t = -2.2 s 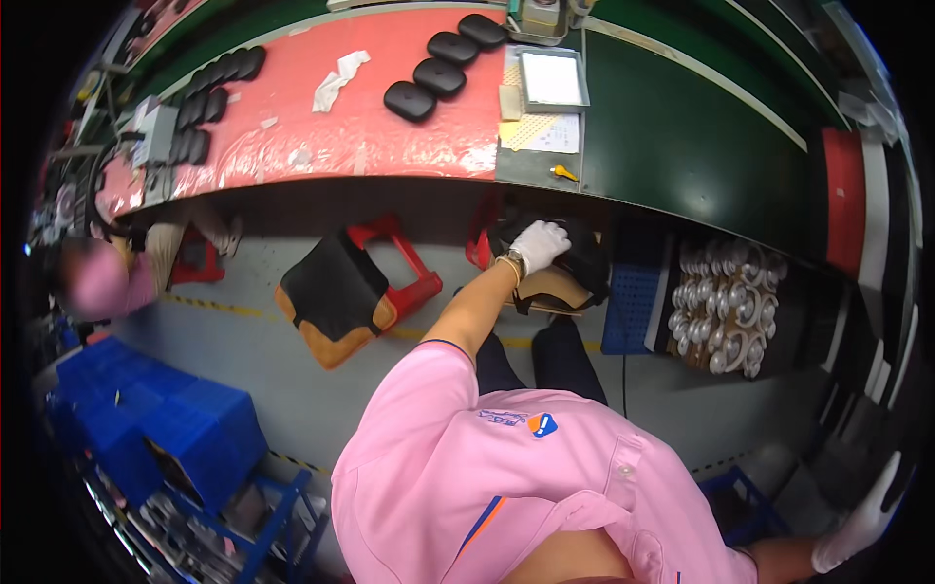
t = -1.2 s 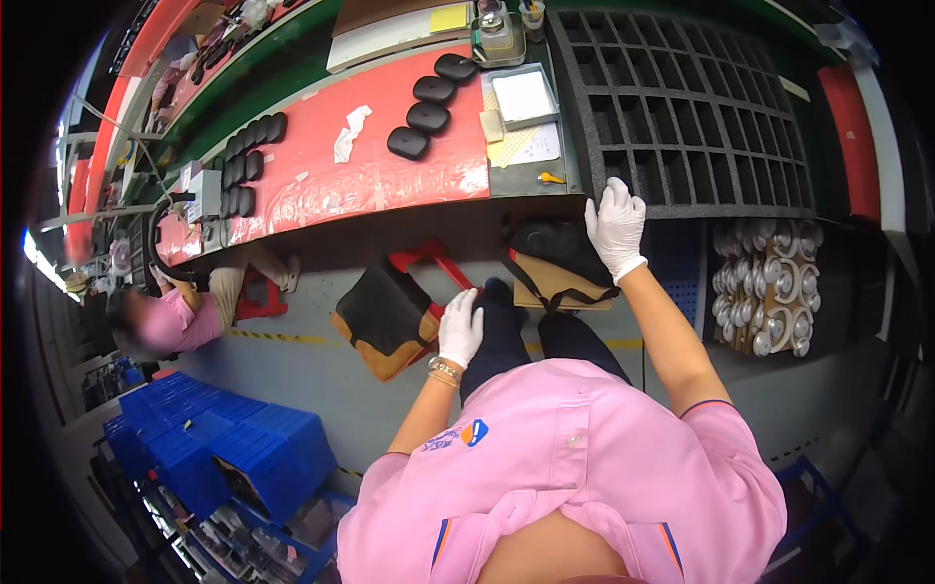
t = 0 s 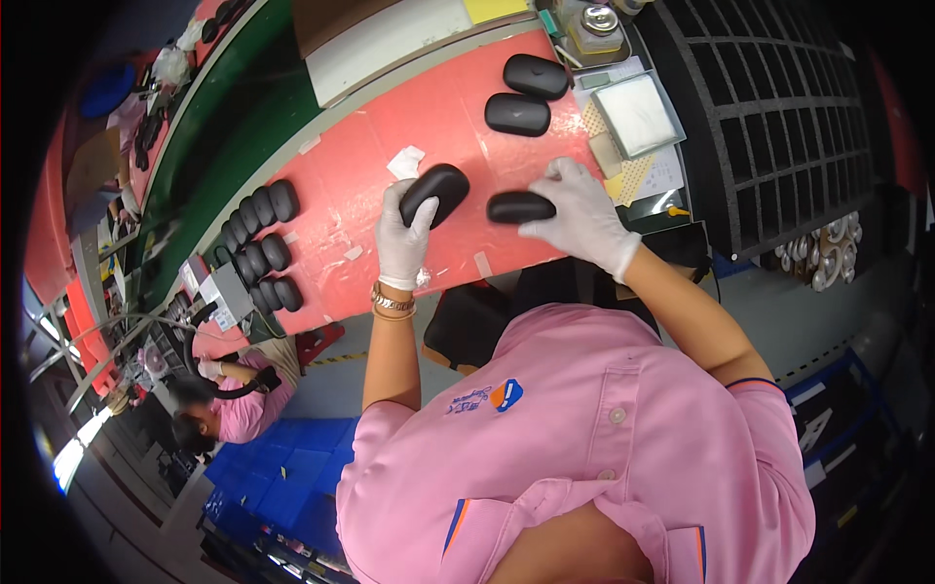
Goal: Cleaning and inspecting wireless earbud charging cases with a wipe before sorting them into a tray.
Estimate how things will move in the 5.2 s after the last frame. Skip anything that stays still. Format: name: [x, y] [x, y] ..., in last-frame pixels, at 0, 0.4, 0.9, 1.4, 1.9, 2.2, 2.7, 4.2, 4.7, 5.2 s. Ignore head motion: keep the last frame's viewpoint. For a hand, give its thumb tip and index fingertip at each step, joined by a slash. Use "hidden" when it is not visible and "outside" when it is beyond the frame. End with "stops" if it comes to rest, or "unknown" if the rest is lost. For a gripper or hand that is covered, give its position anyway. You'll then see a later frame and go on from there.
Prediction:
black earbud charging case: [522, 207] [625, 244] hidden hidden hidden hidden hidden hidden hidden hidden
black earbud charging case: [434, 196] [618, 195] hidden hidden hidden hidden hidden hidden hidden hidden
black earbud charging case: [517, 115] [517, 115] [517, 115] [517, 115] [517, 115] [540, 145] [589, 181] hidden hidden hidden
left hand: [440, 201]/[421, 184] [576, 184]/[570, 157] [456, 175]/[446, 164] [464, 177]/[455, 169] [496, 128]/[451, 120] [544, 160]/[513, 127] [557, 99]/[495, 52] [582, 251]/[574, 220] [422, 271]/[410, 252] unknown
right hand: [532, 232]/[540, 195] [614, 283]/[611, 230] unknown

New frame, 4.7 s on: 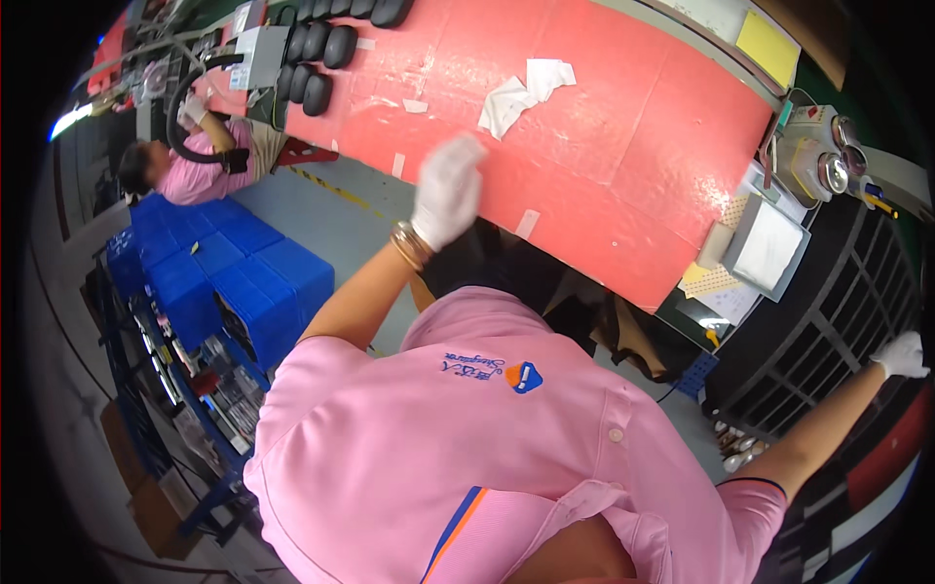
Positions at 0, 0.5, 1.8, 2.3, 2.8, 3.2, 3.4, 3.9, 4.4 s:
white wipe: [504, 108] [504, 108] [504, 108] [504, 108] [504, 107] [512, 148] [517, 150] [517, 159] [399, 160]

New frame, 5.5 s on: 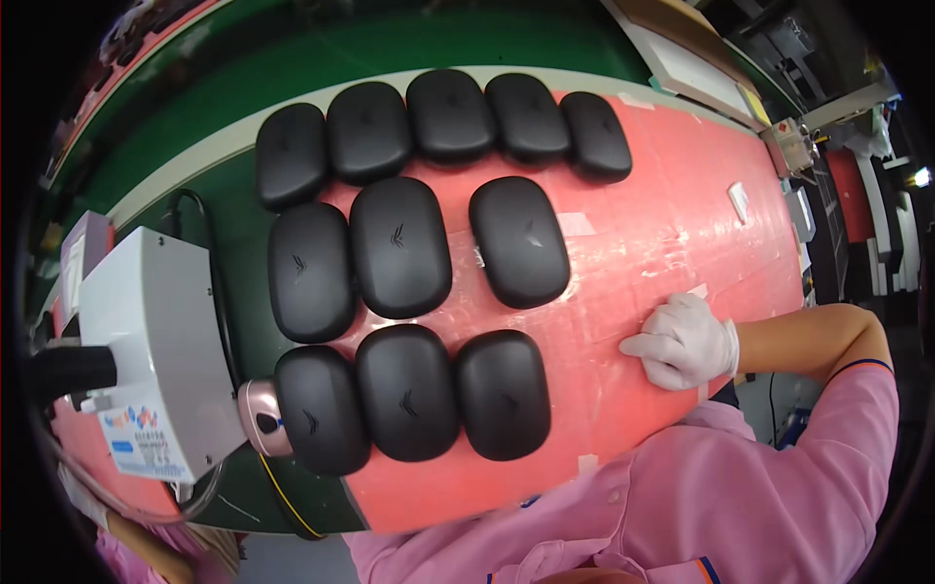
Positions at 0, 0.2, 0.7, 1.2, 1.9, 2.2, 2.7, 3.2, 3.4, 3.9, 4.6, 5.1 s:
black earbud charging case: [596, 136] [596, 136] [596, 136] [596, 136] [599, 135] [901, 253] [779, 357] [769, 362] [760, 356] [736, 364] [724, 358] [742, 360]
left hand: [429, 243]/[420, 242] [421, 260]/[414, 260] [414, 303]/[411, 304] [395, 357]/[396, 358] [489, 556]/[484, 544] [712, 415]/[701, 366] [779, 384]/[750, 327] [764, 390]/[732, 328] [760, 388]/[722, 329] [721, 337]/[727, 312] [690, 325]/[728, 304] [722, 338]/[739, 308]
right hand: [645, 357]/[624, 346] [654, 365]/[632, 359] [670, 373]/[647, 367] [668, 373]/[645, 367] [602, 190]/[576, 78] [761, 321]/[813, 252] [782, 381]/[788, 330] [783, 367]/[780, 321] [787, 320]/[760, 297] [753, 385]/[773, 350] [739, 340]/[745, 335] [748, 353]/[736, 400]

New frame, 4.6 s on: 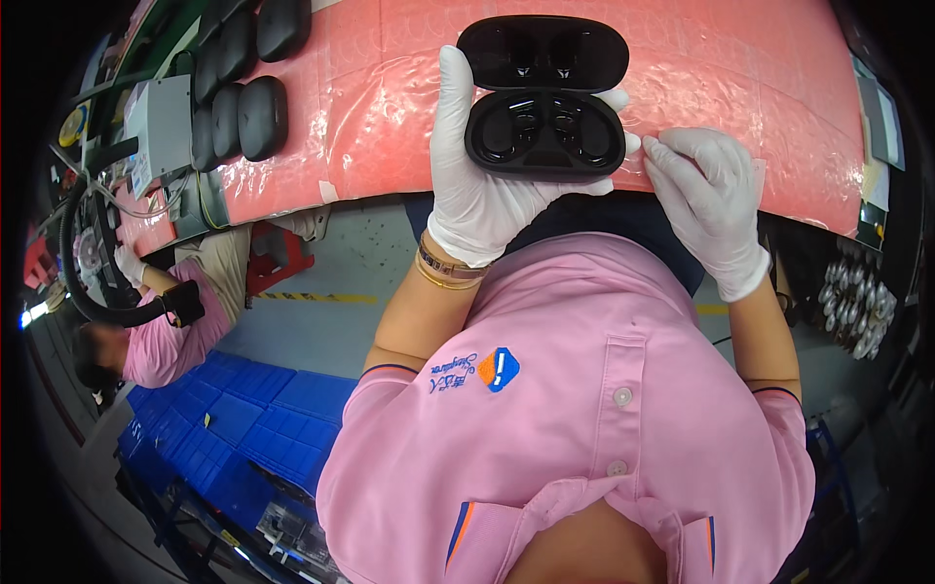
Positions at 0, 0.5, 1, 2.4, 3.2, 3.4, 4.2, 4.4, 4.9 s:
black earbud charging case: [545, 131] [569, 139] [570, 125] [495, 156] [256, 255] [258, 245] [281, 269] [316, 257] [525, 107]
left hand: [424, 57]/[591, 64] [445, 68]/[603, 68] [448, 63]/[601, 62] [364, 120]/[518, 75] [237, 259]/[255, 245] [241, 252]/[257, 237] [246, 290]/[265, 242] [254, 272]/[292, 196] [417, 70]/[545, 43]
right hand: [666, 158]/[665, 145] [622, 153]/[590, 226] [636, 133]/[561, 170] [656, 140]/[584, 212] [722, 64]/[677, 85] [718, 67]/[678, 87] outside outside unknown

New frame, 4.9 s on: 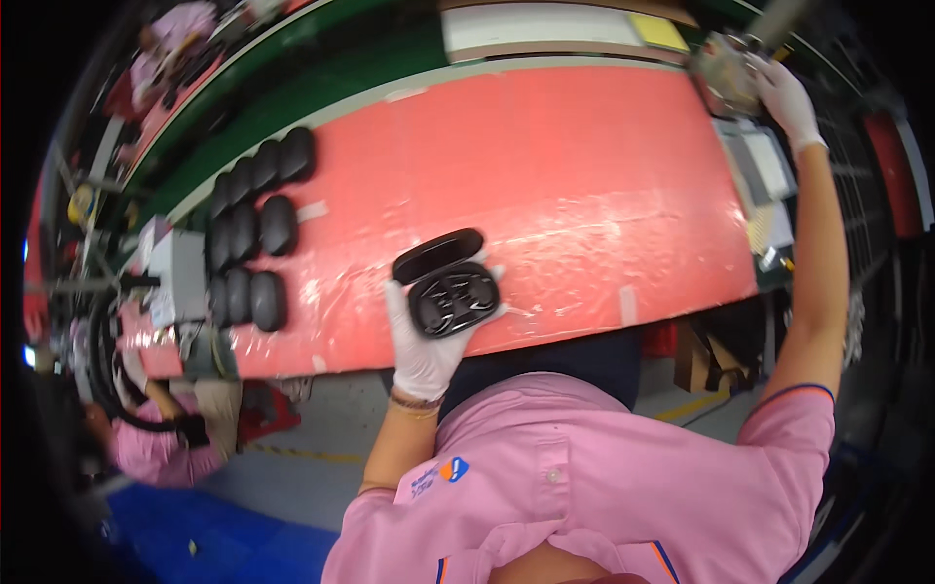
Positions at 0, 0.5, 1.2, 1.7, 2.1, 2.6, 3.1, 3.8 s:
black earbud charging case: [451, 295] [455, 287] [462, 302] [470, 305] [458, 300] [473, 315] [482, 331] [493, 320]
white wipe: [754, 61] [698, 112] [500, 289] [492, 299] [461, 312] [529, 272] [520, 289] [543, 242]
left hand: [375, 282]/[458, 245] [379, 268]/[468, 236] [378, 292]/[475, 246] [396, 301]/[478, 253] [372, 303]/[452, 255] [417, 284]/[482, 266] [420, 289]/[501, 290] [431, 275]/[503, 269]
right hand: [758, 73]/[753, 59] [655, 136]/[625, 101] [535, 312]/[494, 292] [533, 321]/[491, 300] [507, 332]/[470, 309] [553, 292]/[526, 266] [559, 295]/[510, 288] [560, 262]/[535, 234]

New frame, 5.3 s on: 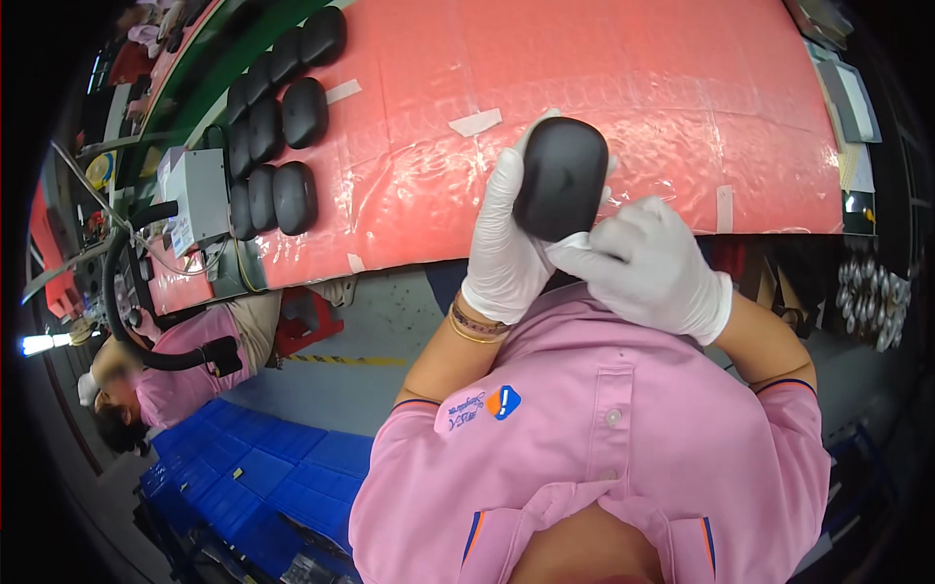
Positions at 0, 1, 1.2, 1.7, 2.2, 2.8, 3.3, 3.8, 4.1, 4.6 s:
black earbud charging case: [560, 178] [543, 199] [553, 197] [555, 204] [547, 204] [558, 202] [518, 142] [570, 41] [581, 33] [574, 37]
white wipe: [570, 245] [581, 200] [574, 146] [566, 144] [542, 201] [568, 139] [628, 105] [639, 112] stops
left hand: [504, 149]/[568, 129] [486, 153]/[576, 152] [493, 157]/[573, 149] [490, 160]/[567, 155] [493, 164]/[561, 160] [488, 163]/[562, 154] [428, 108]/[531, 87] [509, 8]/[569, 22] [550, 38]/[554, 15] [544, 40]/[552, 20]
right hand: [613, 253]/[574, 236] [617, 234]/[578, 191] [614, 177]/[571, 133] [610, 194]/[567, 148] [589, 227]/[539, 177] [609, 196]/[561, 147] [644, 142]/[620, 67] [599, 82]/[587, 12] [601, 62]/[603, 5] [595, 61]/[595, 15]

